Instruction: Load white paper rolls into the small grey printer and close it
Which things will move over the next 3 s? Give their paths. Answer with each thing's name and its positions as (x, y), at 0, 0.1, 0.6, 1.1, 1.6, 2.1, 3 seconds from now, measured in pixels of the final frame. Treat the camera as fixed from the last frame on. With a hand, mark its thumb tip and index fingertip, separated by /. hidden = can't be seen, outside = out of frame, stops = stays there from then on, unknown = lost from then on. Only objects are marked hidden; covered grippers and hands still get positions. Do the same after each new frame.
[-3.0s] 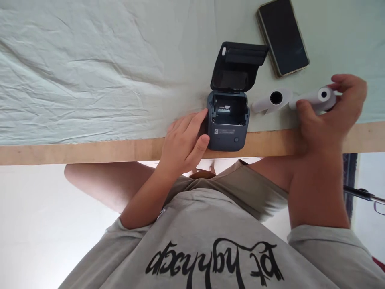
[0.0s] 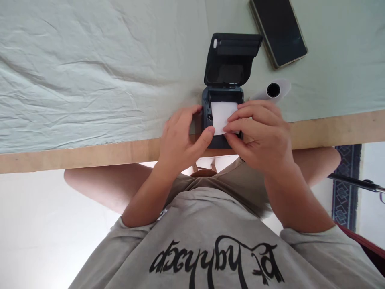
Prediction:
small grey printer with hinged lid: (224, 106) (224, 106) (224, 107) (225, 116) stops
left hand: (213, 127)/(203, 110) (217, 127)/(203, 109) (219, 132)/(203, 109) (217, 132)/(204, 106) (222, 139)/(219, 111) stops
right hand: (228, 126)/(223, 136) (226, 130)/(223, 138) (243, 88)/(254, 20) (251, 107)/(256, 131) (230, 111)/(255, 132) (222, 181)/(207, 167) (184, 198)/(171, 167)

